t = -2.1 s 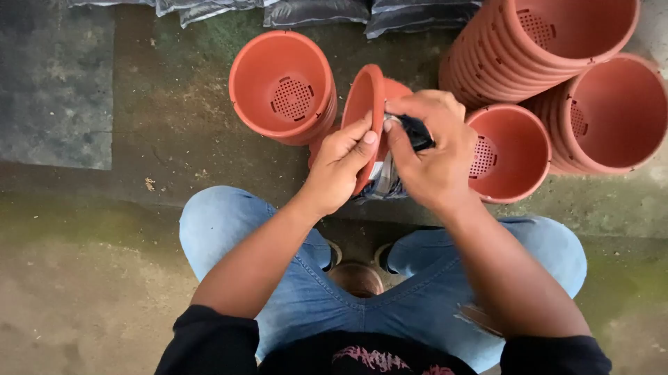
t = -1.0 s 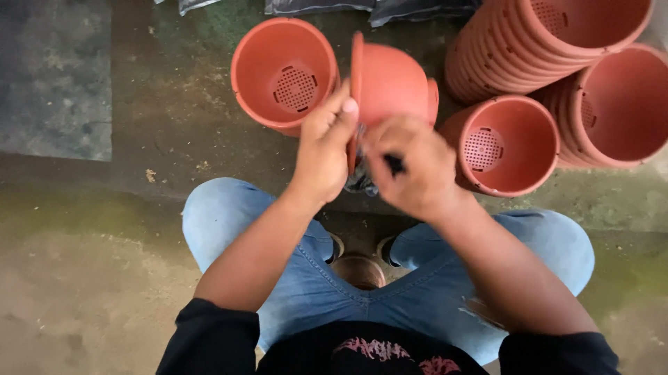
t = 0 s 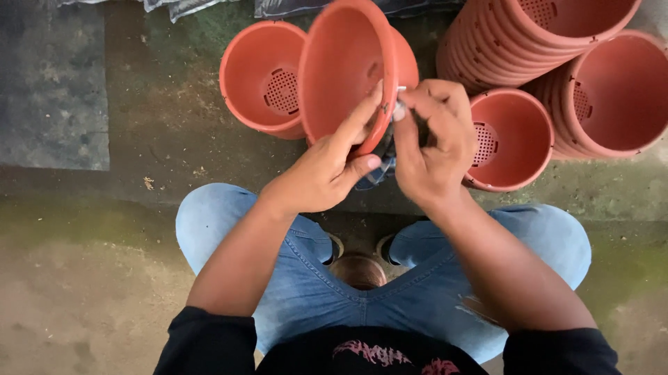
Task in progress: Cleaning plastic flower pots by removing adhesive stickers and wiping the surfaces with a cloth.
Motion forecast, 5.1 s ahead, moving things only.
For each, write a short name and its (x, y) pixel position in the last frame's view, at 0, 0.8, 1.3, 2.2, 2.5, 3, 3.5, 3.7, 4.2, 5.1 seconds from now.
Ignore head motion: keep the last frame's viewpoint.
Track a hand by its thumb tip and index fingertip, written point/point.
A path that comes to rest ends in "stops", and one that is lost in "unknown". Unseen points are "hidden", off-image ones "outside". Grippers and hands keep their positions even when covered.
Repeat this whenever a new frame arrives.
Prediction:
terracotta plastic flower pot with stickers: (357, 75) (383, 101) (389, 99) (342, 71) (324, 71) (371, 83) (371, 84) (371, 106) (372, 113) (382, 131)
blue and white patterned cloth: (386, 154) (395, 153) (368, 130) (337, 151) (325, 152) (373, 167) (386, 132) (397, 129) (411, 115) (415, 141)
left hand: (379, 155)/(379, 85) (374, 138)/(380, 74) (346, 105)/(353, 68) (252, 83)/(274, 60) (231, 74)/(250, 54) (305, 93)/(328, 83) (355, 118)/(364, 139) (358, 113)/(359, 139) (390, 171)/(400, 108) (375, 169)/(363, 164)
right hand: (400, 104)/(399, 91) (386, 112)/(387, 101) (356, 133)/(352, 133) (324, 174)/(337, 151) (366, 158)/(336, 150) (388, 169)/(383, 151) (358, 146)/(391, 109) (408, 111)/(414, 99) (406, 102)/(414, 86) (419, 110)/(403, 105)

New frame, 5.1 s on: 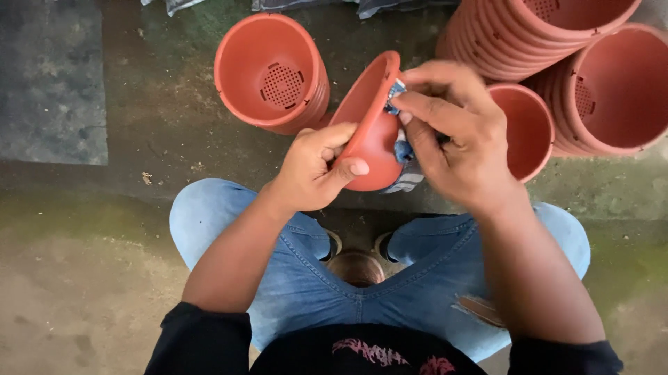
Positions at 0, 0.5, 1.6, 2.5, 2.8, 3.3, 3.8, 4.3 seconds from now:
terracotta plastic flower pot with stickers: (372, 127) (381, 141) (376, 138) (360, 138) (371, 153) (354, 162) (360, 176) (366, 152)
blue and white patterned cloth: (405, 138) (417, 123) (380, 153) (433, 132) (427, 143) (372, 159) (405, 156) (420, 126)
left hand: (364, 166)/(354, 161) (367, 152)/(347, 166) (338, 105)/(364, 146) (305, 107)/(302, 143) (321, 111)/(361, 127) (346, 110)/(376, 147) (345, 175)/(371, 174) (319, 86)/(352, 110)
right hand: (409, 106)/(393, 100) (412, 95)/(420, 98) (355, 148)/(349, 152) (443, 97)/(458, 97) (425, 101)/(430, 92) (363, 147)/(360, 129) (400, 135)/(386, 118) (411, 97)/(407, 93)

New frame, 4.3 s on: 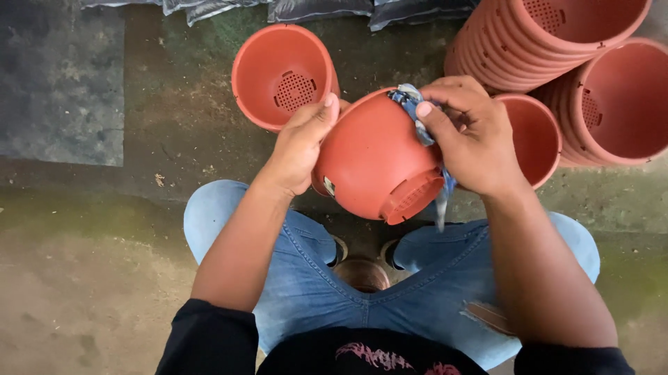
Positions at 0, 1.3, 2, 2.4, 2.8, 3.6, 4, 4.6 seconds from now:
terracotta plastic flower pot with stickers: (378, 156) (375, 180) (386, 145) (368, 153) (363, 197) (363, 172) (379, 155) (385, 152)
blue and white patterned cloth: (430, 133) (380, 144) (431, 99) (405, 131) (390, 166) (404, 129) (405, 110) (423, 108)
left hand: (335, 93)/(365, 117) (336, 91)/(389, 132) (336, 109)/(333, 151) (321, 89)/(379, 143) (349, 96)/(378, 147) (340, 111)/(326, 145) (360, 120)/(376, 127) (367, 123)/(379, 143)
right hand: (422, 106)/(418, 101) (372, 144)/(364, 136) (429, 86)/(431, 89) (345, 167)/(337, 157) (381, 160)/(372, 137) (403, 118)/(401, 112) (397, 109)/(393, 107) (408, 104)/(410, 98)

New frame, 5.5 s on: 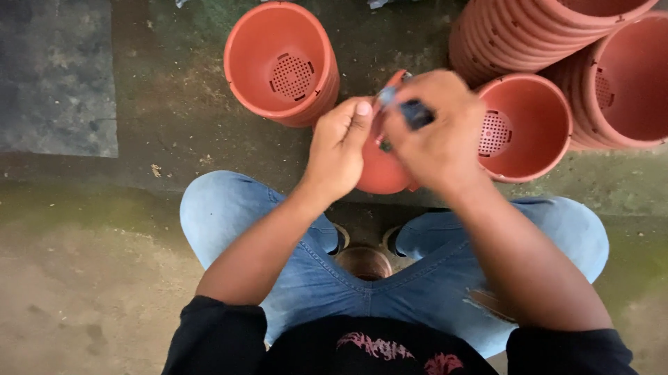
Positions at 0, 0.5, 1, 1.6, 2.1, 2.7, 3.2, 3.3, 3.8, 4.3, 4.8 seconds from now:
terracotta plastic flower pot with stickers: (386, 144) (390, 139) (359, 109) (407, 139) (400, 139) (394, 147) (396, 140) (394, 139) (388, 144) (386, 146) (393, 137)
blue and white patterned cloth: (411, 110) (418, 93) (420, 111) (425, 76) (422, 75) (422, 106) (423, 83) (417, 82) (417, 94) (410, 102) (425, 108)
left hand: (365, 104)/(384, 122) (364, 104)/(365, 134) (322, 68)/(326, 102) (382, 106)/(382, 135) (369, 102)/(368, 136) (361, 95)/(379, 117) (372, 108)/(387, 121) (362, 101)/(381, 108) (372, 106)/(355, 137) (370, 105)/(364, 134) (373, 107)/(381, 125)
right hand: (390, 102)/(393, 103) (408, 87)/(400, 85) (352, 181)/(343, 172) (425, 74)/(425, 74) (420, 69)/(419, 72) (409, 106)/(405, 98) (429, 75)/(426, 75) (421, 70)/(417, 73) (410, 92)/(406, 91) (394, 104)/(394, 104) (407, 99)/(396, 104)

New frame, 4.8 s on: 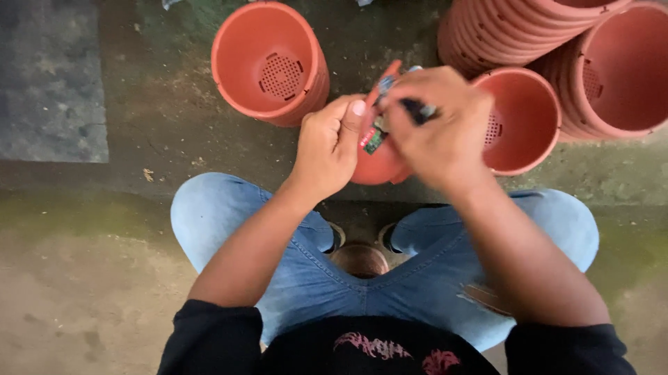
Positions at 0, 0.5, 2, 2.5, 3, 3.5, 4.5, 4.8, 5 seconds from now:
terracotta plastic flower pot with stickers: (380, 133) (392, 131) (390, 182) (376, 140) (358, 97) (370, 105) (334, 76) (309, 56) (270, 35)
blue and white patterned cloth: (411, 104) (451, 84) (393, 120) (421, 88) (397, 75) (401, 54) (439, 78) (427, 104) (496, 122)
left hand: (358, 104)/(368, 122) (332, 96)/(364, 100) (340, 72)/(399, 136) (364, 114)/(371, 127) (313, 81)/(321, 103) (334, 114)/(344, 127) (241, 67)/(270, 47) (229, 69)/(261, 83) (193, 60)/(219, 91)
right hand: (393, 95)/(382, 100) (447, 66)/(455, 56) (388, 140)/(381, 139) (442, 72)/(430, 53) (343, 142)/(324, 129) (417, 80)/(410, 44) (427, 96)/(435, 71) (484, 60)/(479, 75) (520, 53)/(516, 51)

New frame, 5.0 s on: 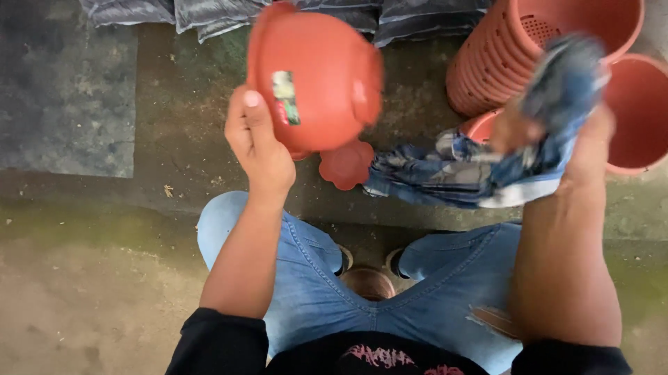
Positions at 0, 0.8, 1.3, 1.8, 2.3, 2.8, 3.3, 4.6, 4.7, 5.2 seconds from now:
terracotta plastic flower pot with stickers: (313, 79) (376, 142) (378, 155) (391, 149) (385, 140) (387, 127) (364, 140) (363, 121) (343, 113) (350, 106)
blue and white patterned cloth: (503, 156) (386, 157) (445, 135) (437, 113) (409, 119) (407, 126) (411, 147) (378, 143) (375, 146) (391, 149)
left hand: (250, 98)/(265, 122) (353, 123)/(351, 146) (328, 122)/(326, 151) (344, 144)/(341, 158) (363, 138)/(351, 152) (353, 122)/(355, 140) (322, 101)/(323, 139) (328, 144)/(347, 144) (290, 134)/(309, 125) (268, 105)/(304, 84)
right hand: (524, 98)/(520, 96) (384, 162)/(371, 150) (466, 125)/(445, 136) (459, 130)/(442, 136) (395, 180)/(384, 169) (379, 178)/(366, 188) (424, 145)/(411, 152) (399, 110)/(383, 104) (388, 140)/(377, 136) (401, 152)/(391, 155)

